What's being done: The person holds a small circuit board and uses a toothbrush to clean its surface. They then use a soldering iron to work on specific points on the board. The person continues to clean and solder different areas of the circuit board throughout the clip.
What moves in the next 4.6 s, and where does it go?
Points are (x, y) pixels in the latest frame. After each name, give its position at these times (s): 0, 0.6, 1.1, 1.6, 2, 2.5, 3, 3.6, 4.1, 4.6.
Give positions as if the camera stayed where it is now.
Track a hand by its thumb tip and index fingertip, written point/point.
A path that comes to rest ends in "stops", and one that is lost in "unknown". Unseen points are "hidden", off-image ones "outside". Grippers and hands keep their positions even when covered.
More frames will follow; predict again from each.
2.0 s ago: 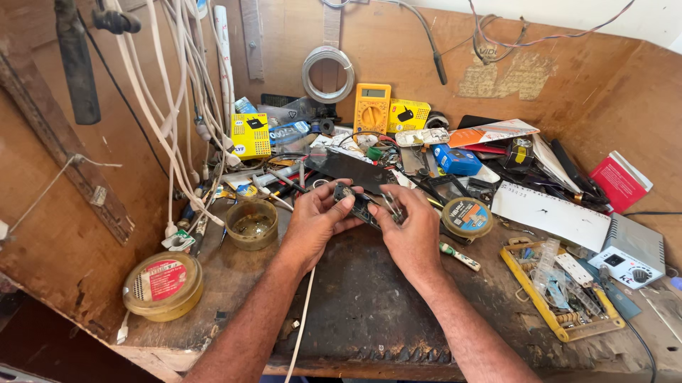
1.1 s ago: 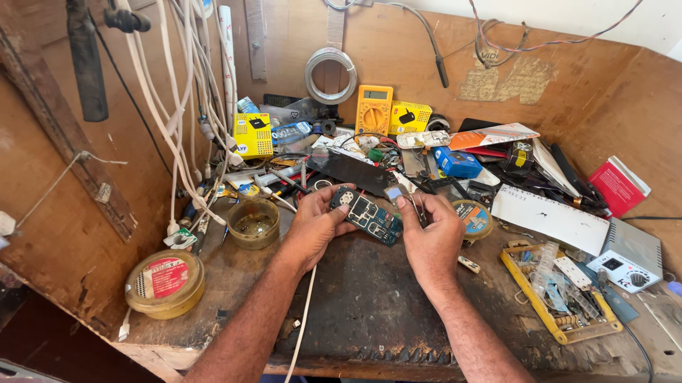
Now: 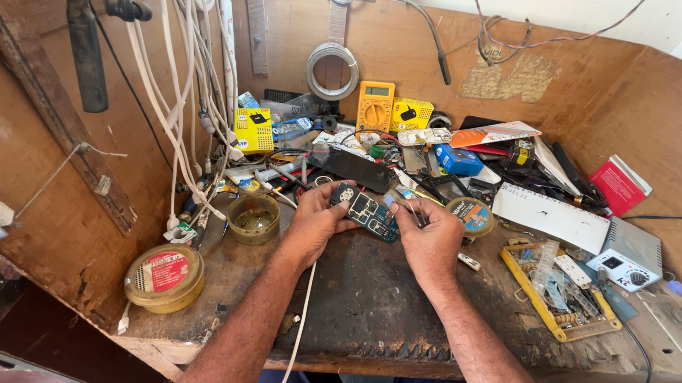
metal tweezers: (416, 214) (415, 214) (429, 215) (457, 229) (471, 235) (462, 229) (432, 223) stops
small bluish phone display: (391, 200) (391, 201) (406, 197) (437, 227) (432, 221) (425, 214) (418, 208) (418, 199) stops
right hand: (396, 208)/(400, 207) (397, 206)/(400, 205) (413, 201)/(415, 197) (446, 228)/(448, 213) (454, 233)/(455, 227) (443, 223)/(445, 216) (413, 233)/(432, 216) (420, 218)/(437, 208) (414, 222)/(428, 212) (414, 226)/(428, 214)

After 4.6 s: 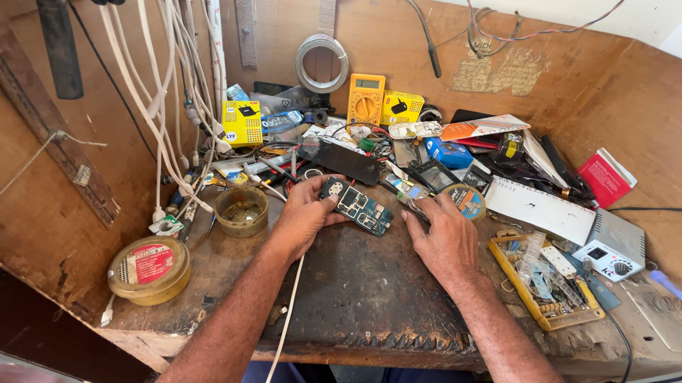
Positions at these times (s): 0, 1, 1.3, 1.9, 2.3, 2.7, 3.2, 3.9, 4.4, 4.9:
small phone circuit board: (357, 206) (357, 206) (357, 207) (358, 207) (349, 223) (367, 229) (371, 222) (366, 210) (364, 210) (361, 213)
green and white toothbrush: (420, 213) (420, 213) (420, 213) (420, 213) (420, 213) (420, 213) (440, 216) (427, 208) (422, 170) (382, 210)
metal tweezers: (419, 211) (419, 211) (418, 211) (426, 220) (432, 226) (438, 232) hidden hidden hidden (470, 251)
round tin with blue and orange label: (464, 202) (464, 202) (464, 202) (464, 202) (464, 202) (464, 202) (464, 202) (459, 188) (452, 190) (445, 191)
left hand: (336, 196)/(345, 182) (336, 194)/(345, 182) (337, 194)/(344, 181) (347, 197)/(348, 178) (360, 207)/(352, 184) (384, 223)/(386, 200) (371, 222)/(360, 189) (360, 226)/(354, 189) stops
right hand: (405, 217)/(418, 206) (405, 217)/(420, 207) (405, 217)/(420, 206) (407, 219)/(404, 206) (421, 223)/(422, 209) (437, 242)/(433, 228) (438, 225)/(443, 215) (431, 213)/(430, 193) (417, 179)/(415, 166) (390, 228)/(379, 200)

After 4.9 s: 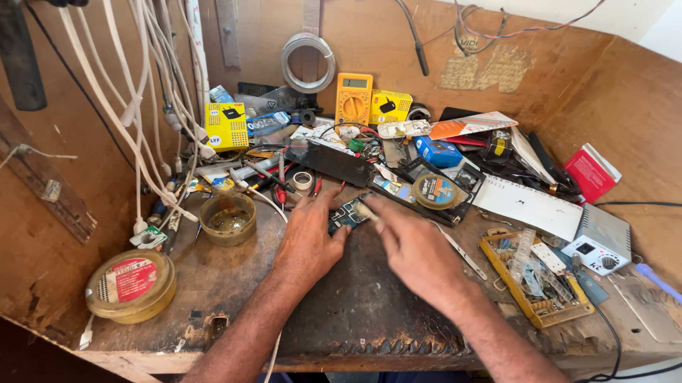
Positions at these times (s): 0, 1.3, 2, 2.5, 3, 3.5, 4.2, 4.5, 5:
green and white toothbrush: (370, 214) (352, 208) (359, 207) (361, 209) (362, 202) (354, 205) (348, 216) (342, 217) (367, 219)
left hand: (346, 228)/(338, 187) (346, 227)/(326, 194) (345, 227)/(327, 201) (346, 228)/(327, 199) (346, 230)/(320, 186) (346, 229)/(316, 180) stops
right hand: (380, 230)/(368, 201) (366, 222)/(352, 203) (371, 221)/(356, 201) (374, 223)/(357, 204) (373, 214)/(363, 198) (368, 217)/(352, 200) (367, 230)/(353, 215) (357, 223)/(346, 209) (376, 224)/(365, 212)

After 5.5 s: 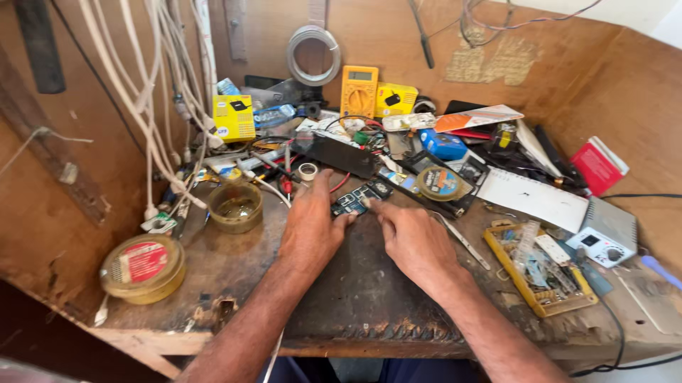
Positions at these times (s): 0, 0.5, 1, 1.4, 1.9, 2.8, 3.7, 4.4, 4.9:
left hand: (351, 217)/(329, 172) (355, 220)/(345, 195) (355, 220)/(344, 203) (357, 224)/(346, 205) (358, 220)/(346, 204) (357, 178)/(348, 157) (356, 194)/(351, 180) (361, 225)/(343, 177) (360, 224)/(340, 178)
right hand: (382, 219)/(371, 203) (389, 223)/(380, 204) (381, 204)/(371, 191) (384, 214)/(372, 196) (384, 219)/(377, 201) (383, 227)/(376, 197) (384, 224)/(376, 198) (388, 213)/(377, 195) (377, 215)/(365, 198)

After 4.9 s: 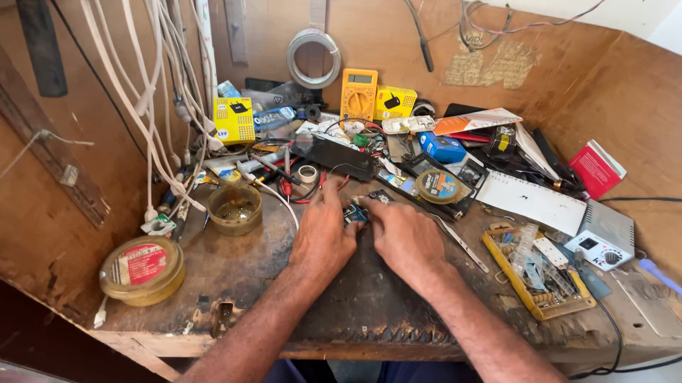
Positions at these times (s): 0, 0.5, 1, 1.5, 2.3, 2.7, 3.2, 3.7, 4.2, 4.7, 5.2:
green and white toothbrush: (361, 203) (369, 197) (367, 213) (383, 209) (380, 214) (378, 212) (405, 213) (387, 212) (383, 215) (391, 221) (385, 226)
right hand: (374, 217)/(363, 200) (381, 209)/(370, 196) (380, 231)/(369, 213) (393, 225)/(384, 207) (399, 235)/(385, 218) (397, 233)/(385, 220) (398, 222)/(396, 192) (394, 228)/(393, 206) (381, 216)/(380, 204) (381, 223)/(383, 208) (376, 231)/(375, 215)

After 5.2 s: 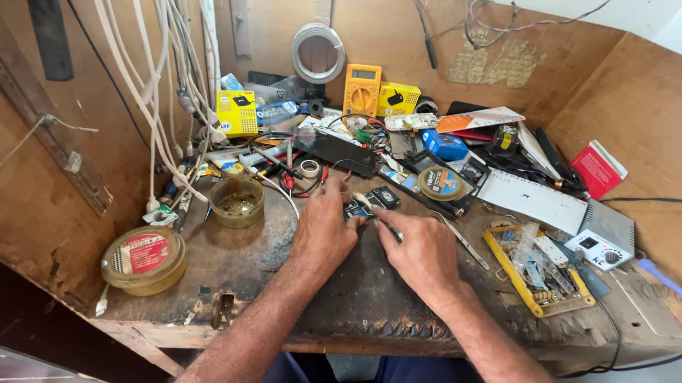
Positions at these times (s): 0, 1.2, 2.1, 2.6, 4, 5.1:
right hand: (379, 227)/(377, 211) (388, 222)/(386, 207) stops

